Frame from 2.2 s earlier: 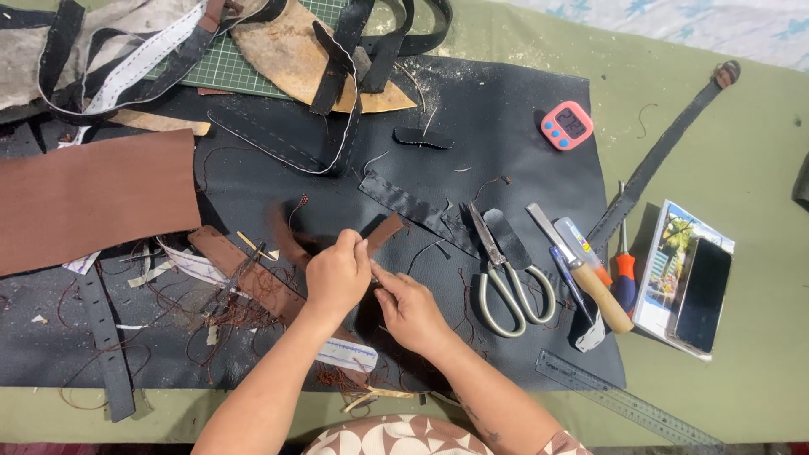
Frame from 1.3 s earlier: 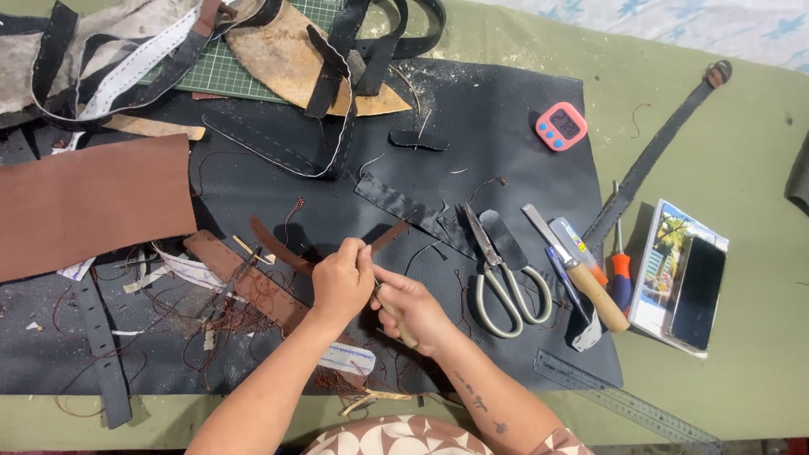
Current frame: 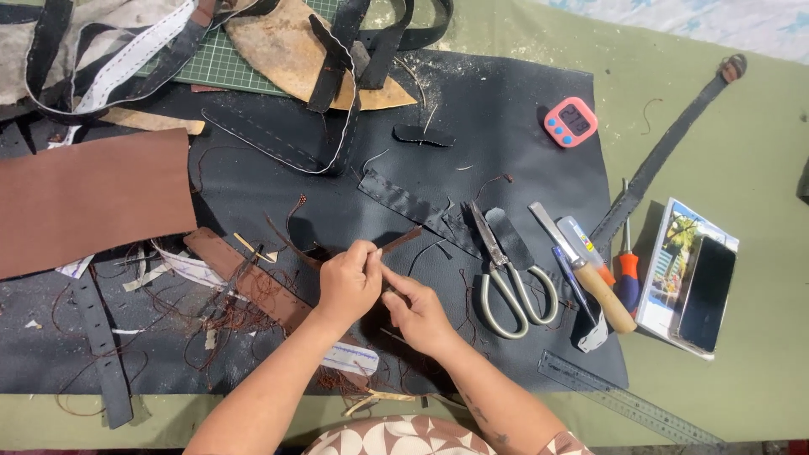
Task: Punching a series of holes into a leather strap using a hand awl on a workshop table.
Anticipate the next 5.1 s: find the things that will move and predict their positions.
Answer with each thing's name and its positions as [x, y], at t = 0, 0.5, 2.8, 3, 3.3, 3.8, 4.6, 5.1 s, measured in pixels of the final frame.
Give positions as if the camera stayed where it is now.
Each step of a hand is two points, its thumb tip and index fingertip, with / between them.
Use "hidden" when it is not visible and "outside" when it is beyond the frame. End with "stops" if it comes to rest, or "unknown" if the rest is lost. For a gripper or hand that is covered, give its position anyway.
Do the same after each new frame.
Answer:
brown leather strap with dark backing: [379, 250] [380, 246] [352, 268] [354, 267] [354, 267] [394, 235] stops
wooden-handled awl: [393, 294] [396, 275] [398, 262] [399, 261] [403, 260] [410, 255] [402, 266] [404, 266]
right hand: [389, 295]/[379, 266] [396, 278]/[389, 251] [394, 270]/[388, 252] [395, 269]/[389, 250] [397, 271]/[389, 248] [406, 265]/[401, 240] [397, 274]/[398, 240] [406, 267]/[397, 245]

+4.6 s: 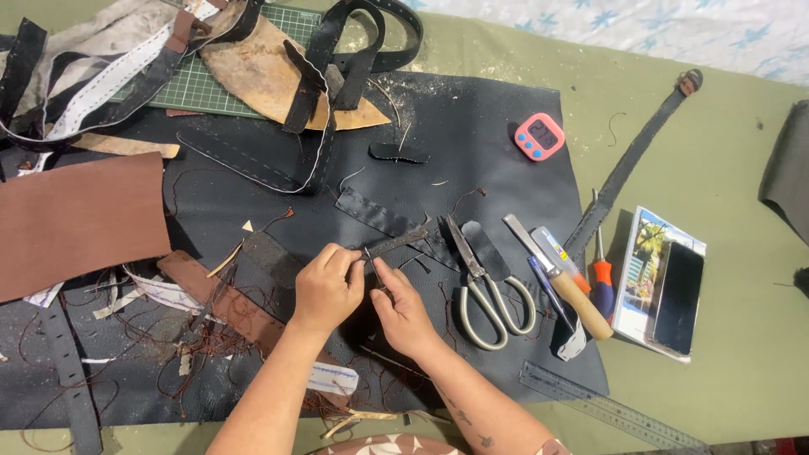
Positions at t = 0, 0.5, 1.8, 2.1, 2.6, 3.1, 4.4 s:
brown leather strap with dark backing: [367, 253] [370, 252] [352, 278] [354, 275] [364, 267] [367, 257] [363, 264]
wooden-handled awl: [380, 283] [383, 283] [372, 294] [373, 292] [391, 306] [392, 306] [386, 286]
left hand: [359, 260]/[358, 259] [372, 259]/[367, 259] [360, 258]/[362, 259] [355, 255]/[359, 255] [376, 278]/[360, 220] [370, 263]/[373, 250] [353, 253]/[356, 269]
right hand: [376, 291]/[375, 257] [385, 284]/[375, 262] [377, 294]/[363, 276] [378, 295]/[364, 279] [387, 288]/[373, 272] stops

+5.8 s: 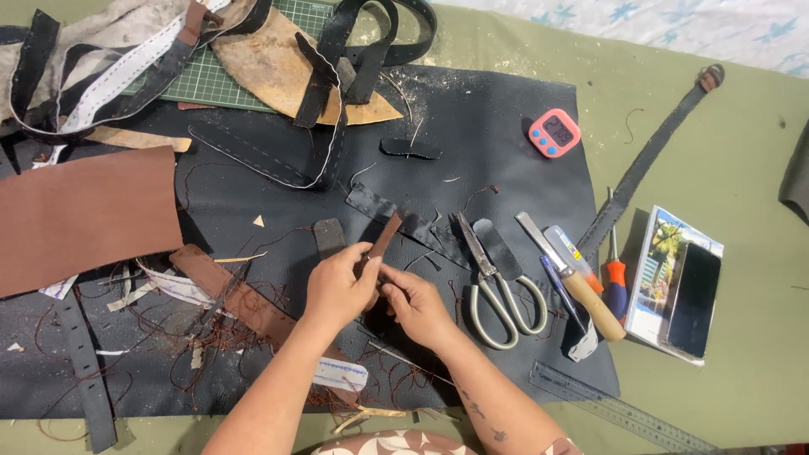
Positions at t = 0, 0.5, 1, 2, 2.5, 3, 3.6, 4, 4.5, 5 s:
brown leather strap with dark backing: [375, 253] [379, 251] [369, 268] [379, 250] [377, 260] [374, 259] [379, 256] [377, 262] [373, 261] [366, 265]
left hand: [375, 259]/[372, 245] [369, 255]/[372, 255] [359, 254]/[372, 259] [377, 259]/[373, 248] [368, 251]/[369, 253] [363, 251]/[367, 254] [378, 256]/[379, 252] [369, 252]/[374, 257] stops

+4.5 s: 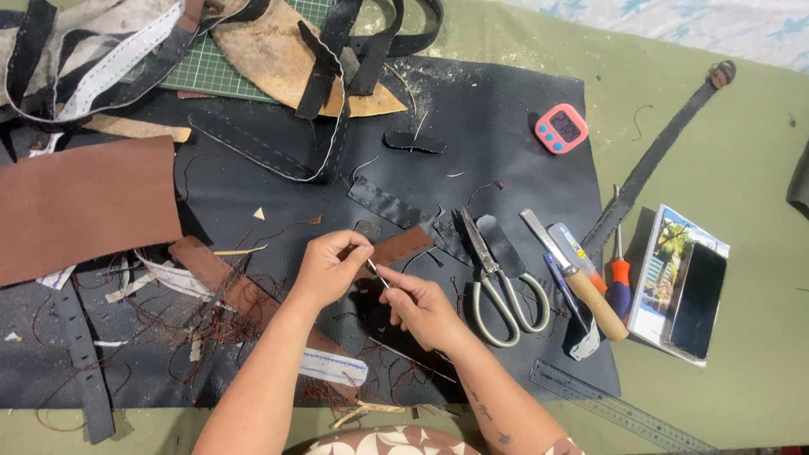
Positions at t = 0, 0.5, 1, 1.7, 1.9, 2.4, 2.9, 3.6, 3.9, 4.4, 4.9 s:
brown leather strap with dark backing: [375, 257] [368, 261] [376, 266] [377, 263] [377, 261] [382, 260] [376, 255] [379, 261] [416, 213] [395, 225] [376, 216]
wooden-handled awl: [388, 287] [393, 282] [397, 282] [402, 283] [404, 280] [413, 272] [451, 282] [446, 296] [459, 287] [421, 301] [397, 287]
left hand: [367, 244]/[373, 250] [365, 246]/[373, 250] [372, 250]/[376, 258] [378, 255]/[381, 254] [375, 253]/[377, 247] [377, 253]/[376, 252] [367, 253]/[371, 250] [364, 244]/[364, 234] [372, 250]/[365, 247] [391, 261]/[395, 234] [361, 241]/[368, 230]
right hand: [392, 293]/[380, 269] [396, 286]/[384, 264] [402, 289]/[386, 260] [389, 289]/[391, 265] [394, 289]/[395, 270] [404, 277]/[407, 264] [449, 253]/[450, 241] [442, 252]/[444, 251] [483, 240]/[488, 241] [399, 287]/[397, 284] [380, 291]/[382, 269]

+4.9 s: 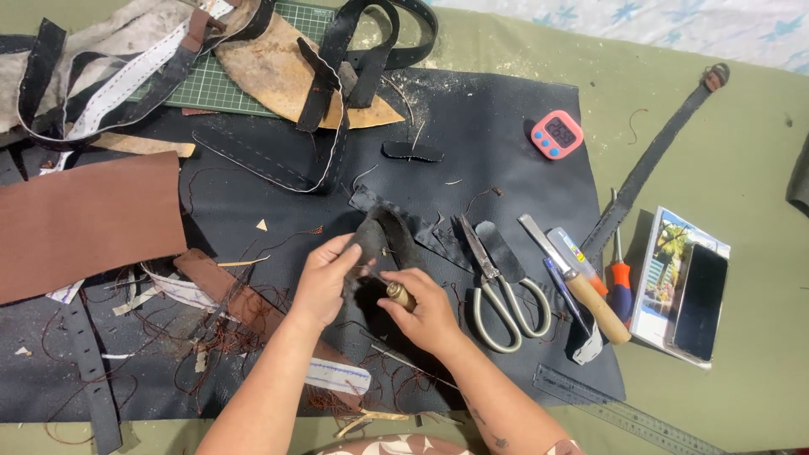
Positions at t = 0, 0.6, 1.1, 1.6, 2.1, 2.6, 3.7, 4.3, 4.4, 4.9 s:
brown leather strap with dark backing: [377, 224] [396, 285] [399, 243] [396, 226] [398, 222] [402, 222] stops
wooden-handled awl: [398, 293] [434, 288] [470, 284] [401, 290] [394, 282] stops
left hand: [362, 249]/[369, 238] [391, 297]/[400, 298] [366, 257]/[370, 252] [352, 244]/[353, 236] [353, 245]/[355, 237] stops
right hand: [381, 298]/[383, 275] [406, 284]/[410, 253] [445, 263]/[449, 258] [399, 298]/[397, 275] [394, 293]/[394, 269] stops

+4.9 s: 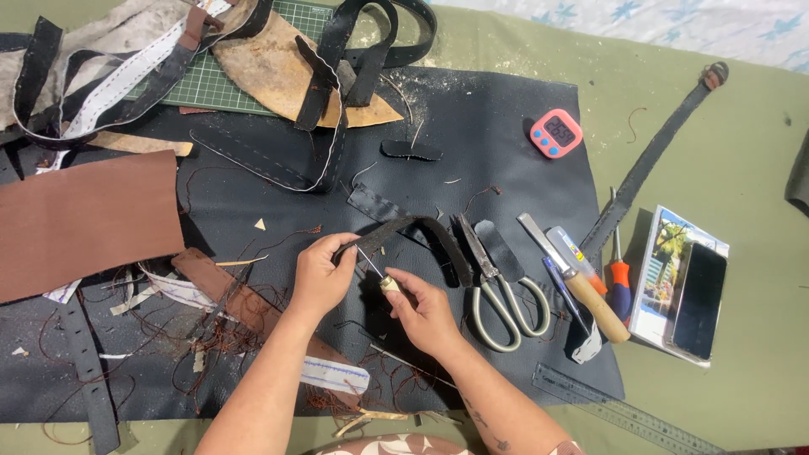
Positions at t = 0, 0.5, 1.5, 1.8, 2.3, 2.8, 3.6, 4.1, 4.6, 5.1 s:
brown leather strap with dark backing: [402, 224] [403, 224] [407, 235] [408, 237] [407, 240] [407, 237] [405, 227] [410, 230] [407, 232] [398, 233]
wooden-handled awl: [388, 284] [389, 284] [393, 307] [385, 296] [385, 299] [392, 310] [391, 287] stops
left hand: [352, 248]/[359, 237] [354, 248]/[360, 238] [360, 255]/[360, 266] [363, 256]/[361, 269] [365, 257]/[364, 269] [365, 257]/[364, 267] [372, 258]/[371, 247] [372, 265]/[383, 249] [370, 267]/[375, 265] [359, 248]/[364, 251]

